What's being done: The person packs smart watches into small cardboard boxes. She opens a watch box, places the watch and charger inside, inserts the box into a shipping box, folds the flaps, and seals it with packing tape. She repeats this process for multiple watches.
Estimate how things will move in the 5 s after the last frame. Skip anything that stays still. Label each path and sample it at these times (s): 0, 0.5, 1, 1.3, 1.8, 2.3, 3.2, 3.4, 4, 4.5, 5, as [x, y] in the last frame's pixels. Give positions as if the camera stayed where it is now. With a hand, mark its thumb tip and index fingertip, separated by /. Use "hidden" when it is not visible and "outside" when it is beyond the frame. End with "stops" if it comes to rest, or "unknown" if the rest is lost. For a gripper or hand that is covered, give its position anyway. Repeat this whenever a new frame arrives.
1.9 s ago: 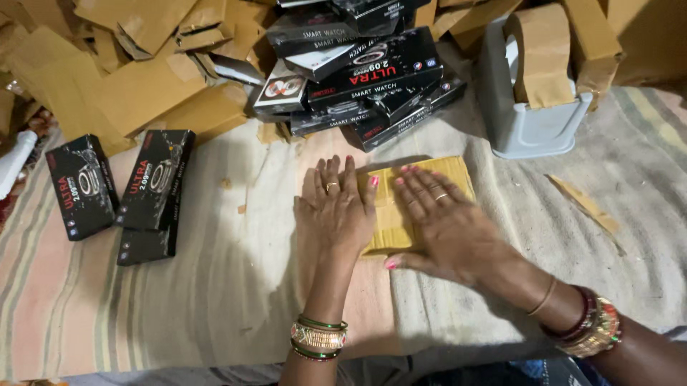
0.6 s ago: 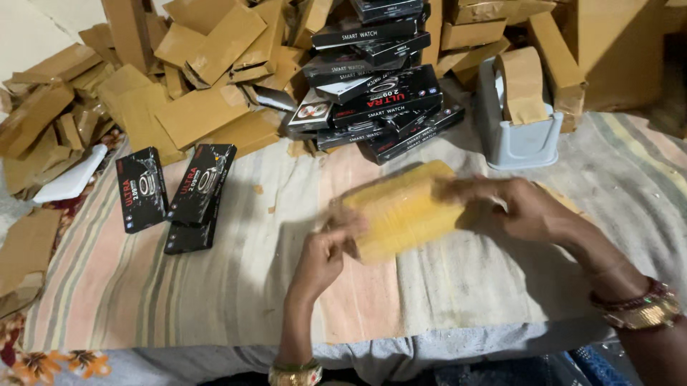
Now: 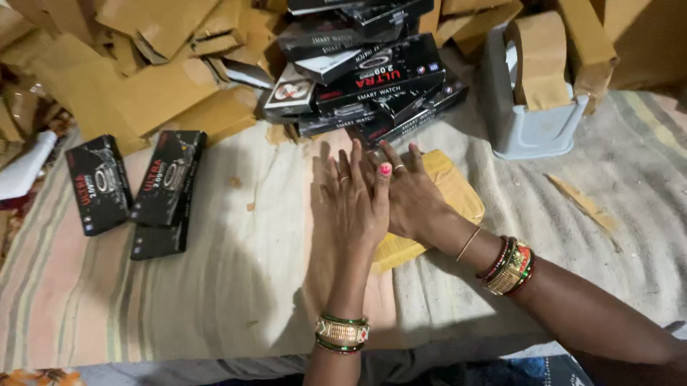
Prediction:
taped brown cardboard parcel: [419, 209] [412, 212] [263, 241] [11, 249] [45, 236] stops
black smart watch box lid: [169, 177] [169, 177] [169, 177] [169, 177] [186, 171] [366, 229] [434, 167] [439, 166] [540, 113] [474, 140] [469, 153]
white watch box tray: hidden hidden hidden hidden hidden hidden [403, 196] [404, 196] [397, 168] [309, 183] [308, 186]
smart watch body: hidden hidden hidden hidden hidden hidden [367, 156] [365, 159] [408, 116] [418, 138] [428, 159]
left hand: [389, 172]/[355, 146] [360, 217]/[348, 214] [220, 275]/[200, 263] [29, 273]/[22, 275] [208, 204]/[148, 194] [327, 273]/[319, 207] [377, 187]/[380, 160] [376, 183]/[378, 152] [436, 157]/[410, 113] [255, 185]/[301, 139] [259, 183]/[303, 147]
right hand: [372, 211]/[360, 159] [438, 171]/[447, 140] [468, 149]/[455, 152] [453, 158]/[442, 152] [449, 177]/[445, 157] [454, 202]/[436, 156] [456, 207]/[434, 157] [460, 199]/[441, 156] [522, 170]/[519, 110] [481, 198]/[483, 129] [430, 206]/[419, 185]

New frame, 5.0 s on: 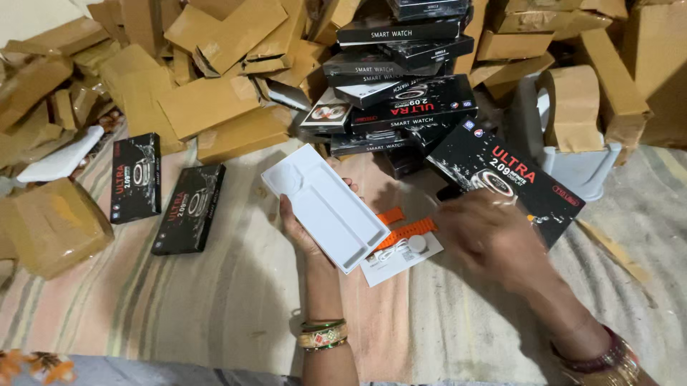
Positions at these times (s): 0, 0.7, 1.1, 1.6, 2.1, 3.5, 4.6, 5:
white watch box tray: [325, 207] [322, 209] [325, 210] [344, 220] [338, 221] [345, 216] [372, 227] [377, 231]
smart watch body: [449, 194] hidden hidden hidden hidden hidden [437, 205] [449, 158]
long orange watch strap: [408, 231] [379, 193] [355, 192] [362, 218] [357, 219] [372, 224] [398, 249] [401, 252]
short orange buckle strap: [390, 217] [390, 217] [390, 217] [390, 217] [392, 198] [355, 206] [387, 219] [392, 222]
white charging cable: [399, 250] [399, 250] [399, 250] [399, 250] [399, 250] [389, 208] [378, 257] [381, 259]
left hand: [278, 198]/[325, 168] [283, 206]/[315, 174] [290, 203]/[313, 178] [302, 202]/[348, 183] [291, 201]/[342, 182] [293, 202]/[323, 178] [325, 193]/[386, 190] [334, 193]/[391, 196]
right hand: [446, 241]/[438, 219] [404, 191]/[405, 181] [372, 207]/[373, 200] [396, 199]/[394, 194] [398, 202]/[405, 195] [388, 207]/[392, 204] [443, 212]/[434, 192] [469, 136]/[428, 139]

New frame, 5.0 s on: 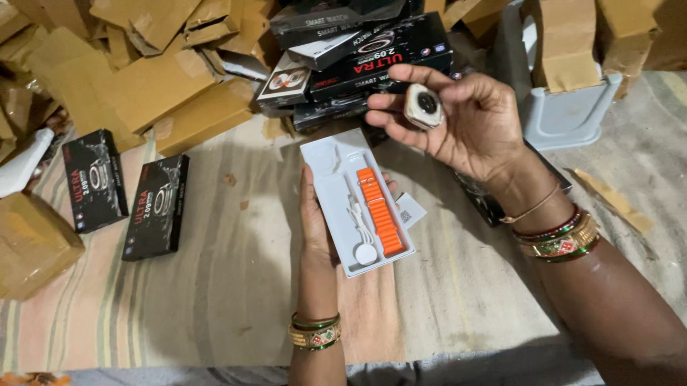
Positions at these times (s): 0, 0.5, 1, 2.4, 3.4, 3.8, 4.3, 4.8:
white watch box tray: [356, 202] [355, 201] [374, 218] [367, 209] [337, 194] [333, 194] [355, 207] [361, 206]
smart watch body: [424, 106] [467, 106] [379, 140] [338, 163] [297, 164] [290, 166] [311, 178] [316, 177]
long orange watch strap: [384, 223] [382, 224] [392, 250] [387, 235] [367, 207] [364, 200] [386, 216] [398, 226]
short orange buckle strap: [371, 190] [371, 190] [396, 211] [381, 202] [349, 182] [343, 176] [364, 190] [379, 197]
white charging cable: [362, 234] [362, 234] [363, 255] [360, 243] [349, 224] [346, 222] [365, 240] [372, 246]
white paper leaflet: [409, 211] [409, 211] [409, 211] [409, 211] [409, 211] [407, 216] [379, 128] [344, 197]
left hand: [300, 166]/[368, 159] [298, 167]/[364, 154] [340, 161]/[377, 160] [320, 173]/[342, 171] [282, 179]/[303, 165] [277, 179]/[298, 163] [295, 175]/[312, 166] [300, 170]/[318, 166]
right hand: [442, 74]/[396, 86] [503, 38]/[437, 86] [385, 150]/[369, 131] [374, 184]/[348, 170] [423, 199]/[422, 174] [436, 201]/[436, 186] [402, 148]/[412, 139] [367, 228]/[365, 190]

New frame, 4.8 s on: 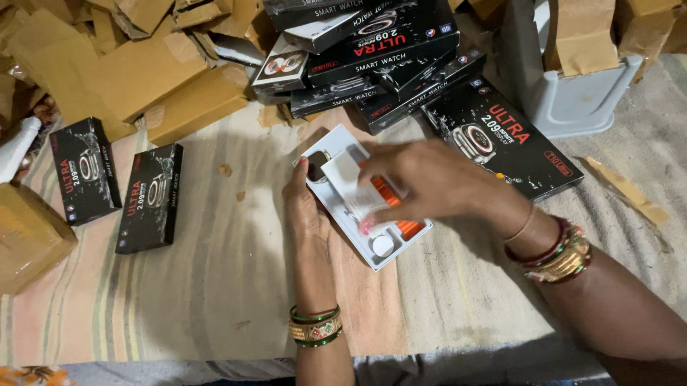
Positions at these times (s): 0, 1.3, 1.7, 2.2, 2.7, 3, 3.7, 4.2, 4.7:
black smart watch box lid: [502, 142] [366, 200] [392, 179] [428, 167] [454, 158] [489, 132] [548, 92] [515, 106] [517, 122]
brown cardboard shipping box: [198, 104] [198, 104] [198, 104] [201, 101] [218, 131] [223, 118] [303, 193] [359, 200] [359, 205]
left hand: [300, 159]/[319, 155] [325, 169]/[323, 150] [317, 154]/[323, 160] [211, 98]/[222, 110] [216, 169]/[212, 177] [242, 153]/[223, 117] [293, 140]/[288, 122] [431, 159]/[426, 141] [436, 198]/[419, 158]
right hand: [371, 220]/[369, 181] [385, 266]/[375, 177] [447, 181]/[440, 166] [478, 151]/[470, 147] [520, 125]/[505, 124] [577, 110]/[554, 99] [660, 96]/[625, 73] [625, 98]/[614, 92] [590, 111]/[588, 109]

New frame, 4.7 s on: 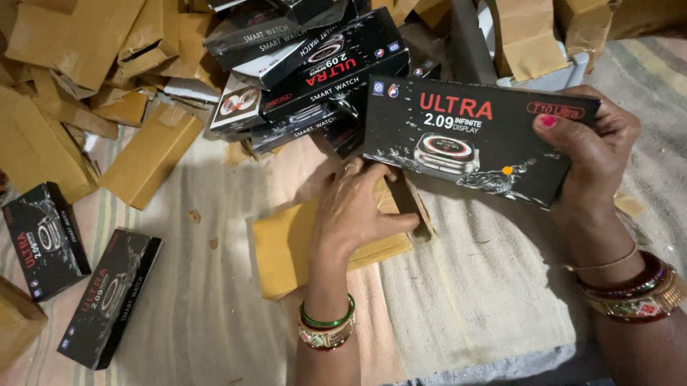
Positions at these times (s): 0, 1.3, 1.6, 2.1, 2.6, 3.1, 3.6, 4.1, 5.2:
black smart watch box lid: [478, 139] [487, 183] [492, 184] [479, 183] [467, 201] [468, 211] [473, 209] [462, 201] [465, 217]
brown cardboard shipping box: [335, 236] [329, 231] [345, 237] [393, 234] [398, 232] [386, 234] [386, 235] [383, 233] [392, 238]
left hand: [409, 224]/[388, 182] [391, 276]/[382, 164] [404, 282]/[401, 175] [467, 271]/[457, 153] [463, 274]/[455, 152] [459, 267]/[459, 163] [484, 257]/[460, 157] [482, 239]/[458, 170] [427, 291]/[407, 179]
right hand: [547, 125]/[545, 123] [538, 129]/[518, 131] [545, 127]/[522, 132] [496, 163]/[491, 131] [486, 216]/[465, 170] [488, 245]/[463, 208] [516, 176]/[504, 148] [499, 208]/[501, 161] [489, 229]/[468, 207]

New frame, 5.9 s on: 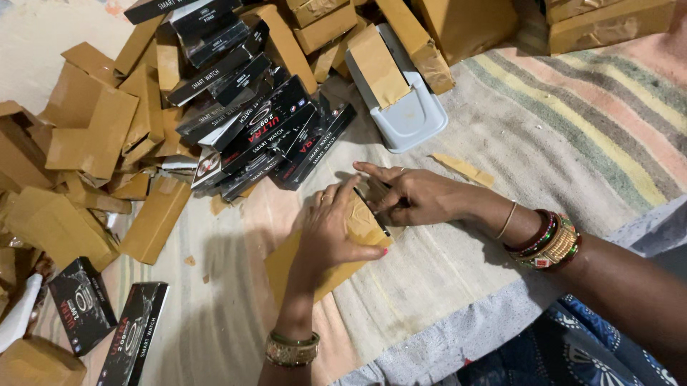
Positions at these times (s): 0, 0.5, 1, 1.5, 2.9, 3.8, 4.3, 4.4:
black smart watch box lid: [372, 212] [379, 215] hidden hidden hidden hidden [302, 126] [302, 136]
brown cardboard shipping box: [327, 244] [330, 247] [330, 247] [333, 246] [342, 222] [346, 220] [301, 186] [302, 187]
piece of brown packing tape: hidden hidden hidden hidden [401, 80] [456, 115] [445, 77] [429, 68]
left hand: [381, 253]/[354, 179] [389, 248]/[363, 192] [387, 246]/[360, 190] [392, 244]/[372, 182] [383, 92]/[399, 37] [379, 179]/[361, 145] [309, 152]/[283, 99] [308, 160]/[276, 110]
right hand: [394, 221]/[373, 220] [381, 199]/[381, 174] [381, 210]/[380, 190] [389, 206]/[383, 194] [410, 90]/[422, 86] [458, 127]/[464, 124] [446, 95]/[456, 83] [432, 88]/[438, 78]

